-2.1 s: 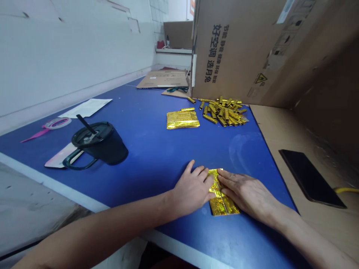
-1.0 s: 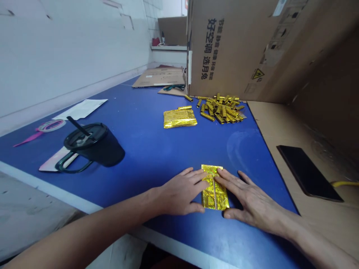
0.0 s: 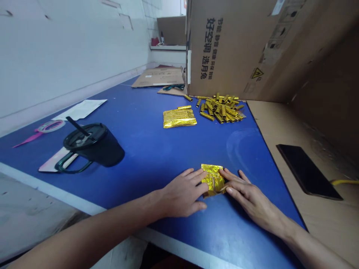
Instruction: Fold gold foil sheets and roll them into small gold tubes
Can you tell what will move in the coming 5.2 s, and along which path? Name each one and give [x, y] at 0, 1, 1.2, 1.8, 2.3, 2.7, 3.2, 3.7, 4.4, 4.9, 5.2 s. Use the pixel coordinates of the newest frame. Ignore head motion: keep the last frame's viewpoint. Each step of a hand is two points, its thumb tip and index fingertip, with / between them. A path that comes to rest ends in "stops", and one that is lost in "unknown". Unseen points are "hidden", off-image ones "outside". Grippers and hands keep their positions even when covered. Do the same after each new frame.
gold foil sheet: [213, 180] [213, 178] [213, 178] [213, 178] [213, 178] [213, 178] [213, 178] [215, 182] [215, 182] [204, 178] [214, 184]
left hand: [207, 207]/[206, 191] [208, 188]/[207, 184] [207, 187]/[207, 182] [206, 179]/[205, 181] [206, 182]/[212, 178] [207, 184]/[213, 179] [215, 214]/[215, 181] [222, 244]/[220, 193] [218, 238]/[219, 194] stops
right hand: [226, 191]/[216, 188] [225, 189]/[221, 191] [225, 189]/[221, 191] [225, 187]/[221, 187] [226, 188]/[219, 175] [225, 189]/[219, 177] [222, 200]/[219, 176] [227, 181]/[219, 170] [227, 177]/[221, 166] [202, 183]/[196, 162] [209, 160]/[208, 148]

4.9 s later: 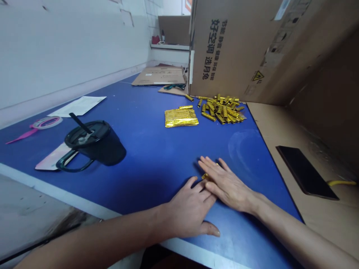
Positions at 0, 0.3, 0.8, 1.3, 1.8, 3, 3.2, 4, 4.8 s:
gold foil sheet: [208, 178] [217, 184] [217, 178] [217, 179] [221, 181] [221, 181] [223, 180] stops
left hand: [222, 237]/[221, 193] [223, 237]/[222, 192] [233, 235]/[230, 190] [227, 253]/[229, 197] [238, 249]/[231, 195] [241, 260]/[230, 195] [240, 262]/[231, 195] [247, 248]/[236, 191] [249, 261]/[238, 194]
right hand: [206, 183]/[200, 162] [212, 160]/[210, 148] [211, 160]/[212, 147] [210, 161]/[209, 147] [205, 163]/[201, 147] [201, 163]/[203, 145] unknown

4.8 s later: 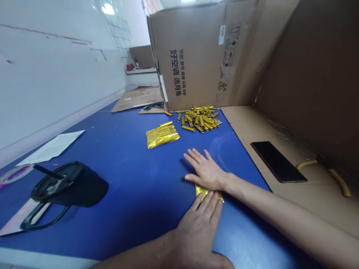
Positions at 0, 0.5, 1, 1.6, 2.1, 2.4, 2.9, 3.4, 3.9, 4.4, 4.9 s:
left hand: outside/[224, 201] outside/[225, 208] outside/[226, 211] outside/[226, 211] [253, 264]/[228, 201] outside/[227, 202] outside/[227, 202] [244, 250]/[227, 199] [221, 227]/[219, 200] [215, 217]/[217, 200] [206, 198]/[207, 203]

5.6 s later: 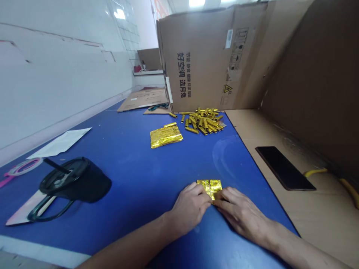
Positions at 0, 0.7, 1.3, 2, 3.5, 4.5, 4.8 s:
gold foil sheet: [210, 191] [208, 192] [209, 194] [210, 194] [209, 196] [210, 197] [210, 199]
left hand: [209, 202]/[210, 206] [210, 203]/[215, 202] [208, 205]/[212, 207] [208, 200]/[212, 203] [201, 204]/[204, 204] [204, 200]/[215, 184] [217, 184]/[208, 182]
right hand: [221, 207]/[212, 208] [222, 205]/[210, 204] [223, 206]/[215, 208] [223, 201]/[219, 204] [222, 201]/[221, 208] [221, 201]/[222, 209] [221, 201]/[223, 210]

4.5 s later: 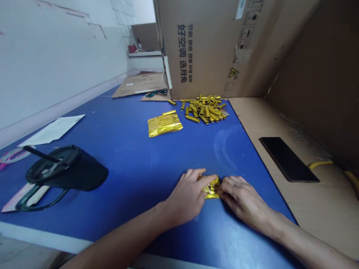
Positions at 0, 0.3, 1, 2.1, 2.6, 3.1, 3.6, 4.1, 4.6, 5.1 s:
left hand: [204, 190]/[215, 175] [218, 175]/[208, 173] [208, 177]/[207, 178] [210, 192]/[208, 194] [207, 199]/[210, 198] [205, 200]/[210, 202] [200, 207]/[212, 199] [194, 206]/[210, 195] [199, 205]/[207, 198] [212, 238]/[217, 209]
right hand: [221, 191]/[221, 199] [221, 191]/[222, 200] [221, 192]/[220, 199] [223, 194]/[211, 196] [223, 196]/[214, 201] [223, 197]/[216, 204] [221, 196]/[220, 203] [224, 201]/[221, 207] [224, 205]/[221, 210] [224, 207]/[221, 211]

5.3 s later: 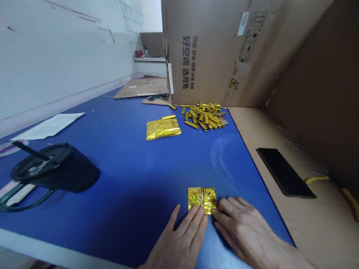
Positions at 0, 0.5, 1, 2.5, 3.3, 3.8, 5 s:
gold foil sheet: [203, 200] [205, 197] [206, 198] [208, 199] [205, 202] [206, 213] [207, 226]
left hand: [199, 245]/[210, 218] [208, 266]/[208, 209] [212, 261]/[210, 211] [199, 193]/[204, 196] [202, 193]/[203, 191] [204, 201]/[202, 205] [207, 221]/[210, 219]
right hand: [219, 220]/[215, 223] [218, 239]/[208, 223] [216, 225]/[213, 228] [217, 195]/[213, 202] [217, 197]/[215, 205] [218, 200]/[216, 209] [218, 209]/[219, 221]

